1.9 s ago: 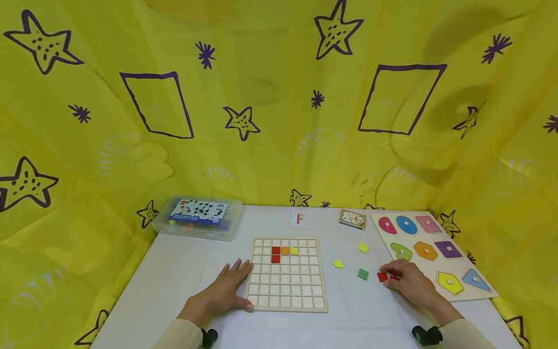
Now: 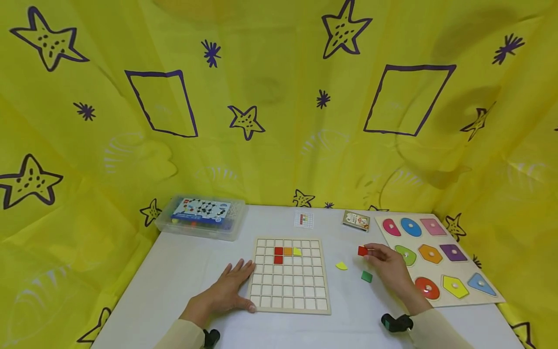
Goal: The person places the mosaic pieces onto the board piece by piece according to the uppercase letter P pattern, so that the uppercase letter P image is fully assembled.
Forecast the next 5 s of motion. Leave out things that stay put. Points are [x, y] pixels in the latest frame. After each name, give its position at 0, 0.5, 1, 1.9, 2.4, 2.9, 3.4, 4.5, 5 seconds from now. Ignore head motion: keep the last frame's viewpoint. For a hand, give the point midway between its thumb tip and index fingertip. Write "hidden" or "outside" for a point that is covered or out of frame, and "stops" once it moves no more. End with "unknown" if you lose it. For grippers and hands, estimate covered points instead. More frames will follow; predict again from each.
red square mosaic tile: [363, 251] [341, 247] [312, 250] [281, 261] [278, 266] stops
right hand: [369, 254] [348, 249] [318, 252] [285, 263] [283, 268] [282, 270] [282, 268] [307, 255] [341, 257]

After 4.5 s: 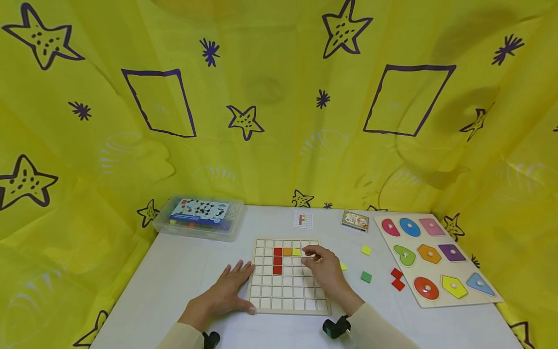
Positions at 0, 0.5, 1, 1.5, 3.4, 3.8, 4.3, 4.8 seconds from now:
red square mosaic tile: [398, 284] [398, 284] [397, 283] [396, 283] [389, 279] [388, 273] [381, 265] [363, 257]
right hand: [307, 256] [341, 258] [383, 269] [403, 281] [396, 282] [396, 275] [388, 267] [371, 259]

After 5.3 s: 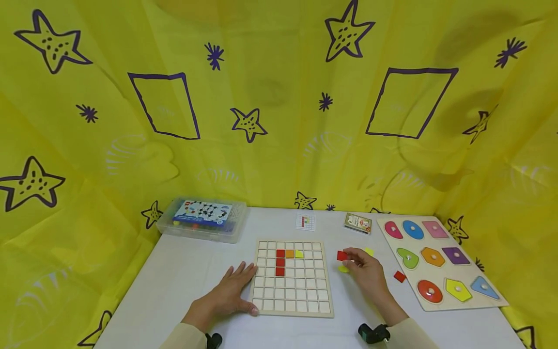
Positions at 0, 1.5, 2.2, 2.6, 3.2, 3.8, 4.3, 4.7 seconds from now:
red square mosaic tile: [342, 256] [286, 272] [280, 279] stops
right hand: [349, 258] [292, 275] [285, 282] [285, 284] [285, 283] [285, 283] [287, 277] [306, 268]

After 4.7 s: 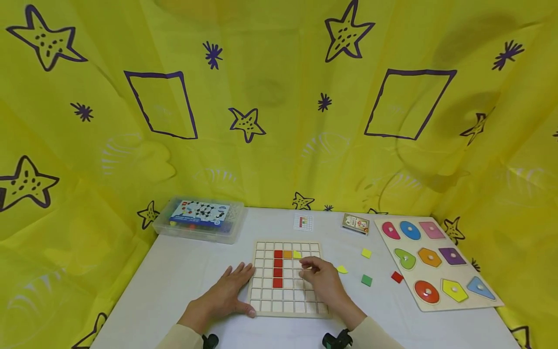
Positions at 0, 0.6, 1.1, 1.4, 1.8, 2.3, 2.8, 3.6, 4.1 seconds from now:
red square mosaic tile: [397, 277] [397, 277] [397, 277] [396, 277] [388, 277] [388, 277] [385, 266] [366, 259] [347, 257]
right hand: [304, 269] [370, 263] [400, 271] [398, 274] [396, 276] [395, 279] [393, 269] [375, 262] [355, 259]

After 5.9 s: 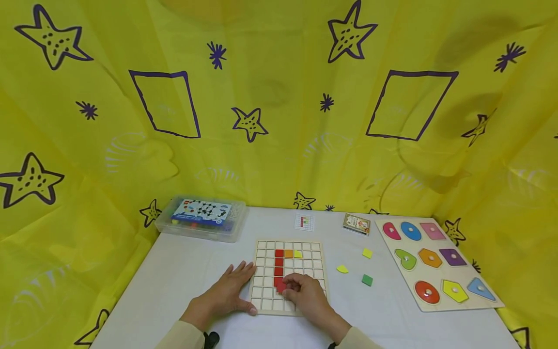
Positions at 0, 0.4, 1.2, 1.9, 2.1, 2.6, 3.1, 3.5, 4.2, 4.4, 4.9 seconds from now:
green square mosaic tile: [367, 280] [367, 280] [367, 280] [367, 280] [367, 280] [367, 280] [367, 280] [367, 279] [367, 278] [366, 277] [367, 268]
right hand: [286, 290] [284, 294] [283, 295] [288, 287] [295, 279] [332, 267] [365, 269] [371, 279] [374, 279] [374, 278] [375, 270]

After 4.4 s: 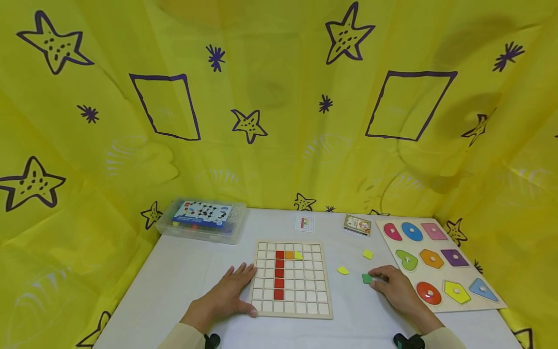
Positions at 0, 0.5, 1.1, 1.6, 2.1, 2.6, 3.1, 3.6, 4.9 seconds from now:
green square mosaic tile: [367, 278] [368, 269] [348, 260] [321, 256] [295, 263] [289, 271] stops
right hand: [375, 279] [376, 271] [357, 261] [329, 258] [301, 265] [295, 273] [295, 274] [295, 273] [332, 261]

